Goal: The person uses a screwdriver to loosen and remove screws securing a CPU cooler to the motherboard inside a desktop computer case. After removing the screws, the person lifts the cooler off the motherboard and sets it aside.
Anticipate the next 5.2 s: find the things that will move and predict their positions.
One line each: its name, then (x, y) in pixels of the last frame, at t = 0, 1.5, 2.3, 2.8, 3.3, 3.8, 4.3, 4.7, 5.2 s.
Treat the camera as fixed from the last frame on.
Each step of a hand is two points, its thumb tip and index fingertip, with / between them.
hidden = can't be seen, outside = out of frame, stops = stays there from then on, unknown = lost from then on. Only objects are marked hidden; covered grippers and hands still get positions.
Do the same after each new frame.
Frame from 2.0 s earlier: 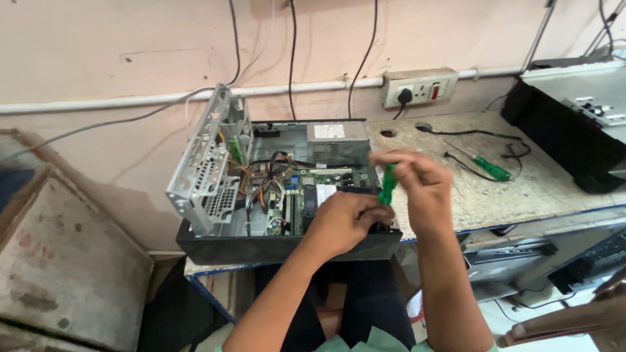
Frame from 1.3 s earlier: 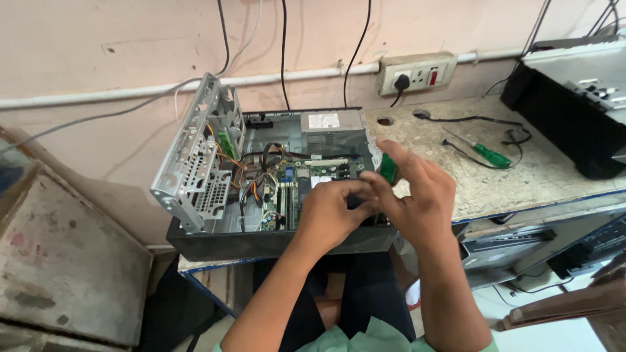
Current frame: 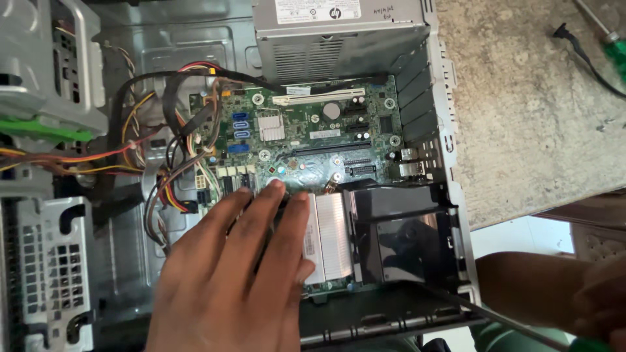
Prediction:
long green-handled screwdriver: (553, 341) (484, 310) outside outside (610, 242) outside outside outside (476, 330)
black plastic air duct shroud: (403, 237) (403, 237) (403, 237) (403, 237) (402, 239) (482, 204) (528, 231) stops
left hand: (305, 269)/(302, 203) (265, 288)/(289, 199) (317, 262)/(308, 205) (345, 254)/(326, 163) (343, 244)/(349, 221) (510, 287)/(582, 254) outside (270, 258)/(163, 230) (295, 245)/(252, 187)
right hand: (513, 321)/(585, 276) (518, 286)/(495, 267) (523, 337)/(523, 330) outside outside outside outside outside (488, 312)/(564, 344)

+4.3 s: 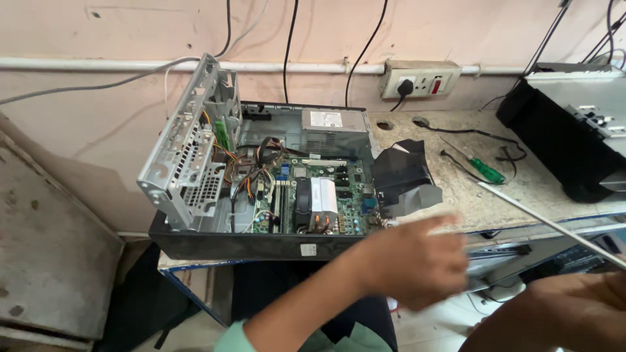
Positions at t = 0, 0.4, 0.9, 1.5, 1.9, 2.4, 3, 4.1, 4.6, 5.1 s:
long green-handled screwdriver: (572, 236) (411, 265) (409, 267) (426, 262) (405, 274) (414, 272) (403, 270) (439, 269) (438, 275) (436, 281)
left hand: (449, 288)/(442, 280) (303, 177)/(284, 137) (310, 191)/(298, 162) (308, 197)/(300, 169) (307, 201)/(300, 171) (301, 206)/(300, 177) (295, 206)/(296, 179) (291, 212)/(300, 170) (303, 219)/(305, 181) (302, 213)/(304, 179)
right hand: (620, 302)/outside (405, 277)/(452, 281) (415, 258)/(450, 260) (430, 249)/(462, 248) (427, 250)/(454, 249) (433, 253)/(457, 251) (424, 254)/(443, 252) (433, 252)/(447, 254) unknown

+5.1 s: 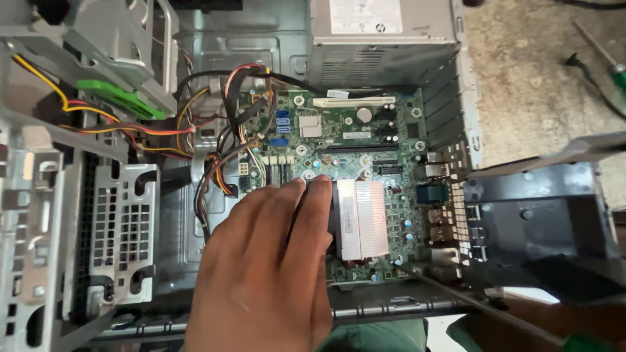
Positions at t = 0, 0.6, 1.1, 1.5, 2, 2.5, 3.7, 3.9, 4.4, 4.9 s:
long green-handled screwdriver: (528, 330) outside outside hidden hidden hidden (380, 297) (492, 346) (547, 69) (586, 130)
left hand: (320, 241)/(322, 182) (367, 259)/(350, 222) (357, 224)/(335, 185) (345, 181)/(297, 121) (348, 192)/(302, 125) (328, 177)/(309, 168) (342, 302)/(313, 276) (349, 266)/(325, 231) (329, 223)/(369, 136) (326, 225)/(369, 145)
right hand: (622, 294)/(623, 295) outside unknown

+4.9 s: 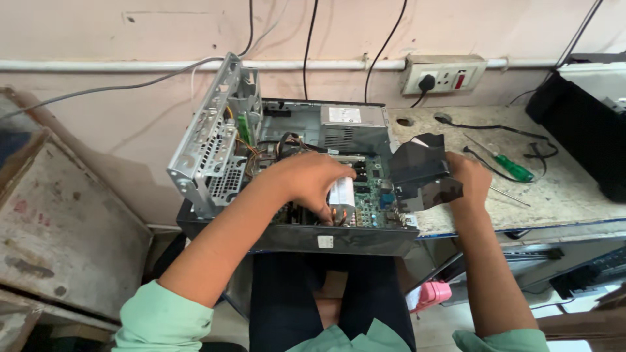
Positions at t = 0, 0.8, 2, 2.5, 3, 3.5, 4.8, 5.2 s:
long green-handled screwdriver: (494, 191) (498, 195) (407, 239) (385, 230) (400, 233) (422, 231) (371, 144) (357, 164)
left hand: (324, 225)/(351, 178) (322, 182)/(326, 162) (287, 201)/(295, 173) (288, 200)/(294, 173) (291, 199)/(297, 171) (302, 187)/(293, 170) (297, 179)/(291, 173) (278, 187)/(290, 169)
right hand: (442, 167)/(442, 160) (445, 172)/(447, 165) (440, 228)/(437, 226) (420, 218)/(419, 224) (426, 224)/(425, 233) (441, 225)/(437, 243) (358, 140)/(361, 131) (361, 135)/(354, 124)

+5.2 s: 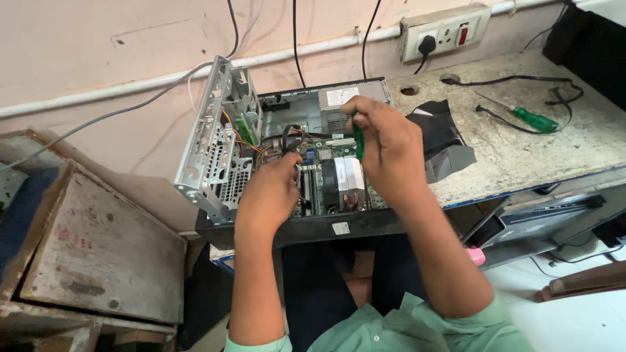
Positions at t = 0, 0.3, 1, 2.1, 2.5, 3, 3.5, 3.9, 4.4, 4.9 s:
long green-handled screwdriver: (359, 147) (361, 147) (376, 154) (371, 142) (366, 149) (363, 147) (367, 132) (374, 142) (371, 148) (370, 152)
left hand: (288, 181)/(297, 161) (313, 166)/(314, 151) (366, 176)/(373, 180) (371, 175)/(367, 172) (368, 174)/(366, 183) (365, 173)/(368, 175) (360, 173)/(366, 168) (368, 174)/(369, 161) (372, 176)/(372, 171) (373, 175)/(374, 176)
right hand: (358, 117)/(348, 107) (340, 125)/(352, 106) (377, 114)/(372, 112) (361, 128)/(368, 116) (363, 123)/(363, 110) (356, 127)/(358, 105) (350, 128)/(360, 105) (364, 117)/(369, 103) (359, 121)/(359, 104) (370, 119)/(364, 112)

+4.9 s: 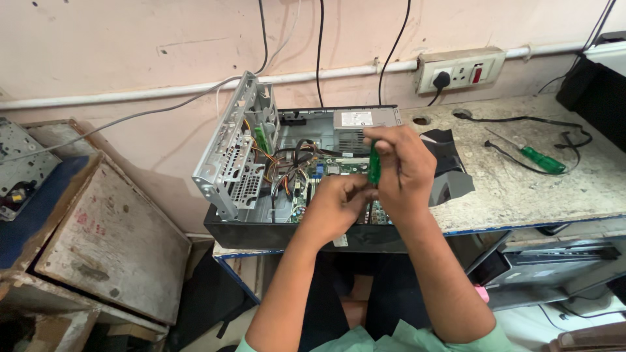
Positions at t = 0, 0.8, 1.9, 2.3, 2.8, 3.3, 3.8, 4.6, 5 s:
long green-handled screwdriver: (375, 170) (377, 174) (375, 175) (372, 162) (369, 172) (370, 170) (365, 171) (390, 124) (376, 129)
left hand: (377, 194)/(377, 195) (374, 194)/(378, 194) (379, 197)/(373, 197) (373, 195)/(371, 194) (370, 195)/(368, 195) (367, 190)/(368, 195) (368, 195)/(361, 201) (388, 149)/(387, 147) (376, 151)/(369, 150)
right hand: (376, 138)/(370, 131) (379, 142)/(372, 137) (367, 147)/(375, 132) (361, 149)/(374, 134) (358, 148)/(369, 132) (373, 139)/(368, 127) (356, 152)/(360, 129) (383, 112)/(386, 82) (373, 119)/(375, 94)

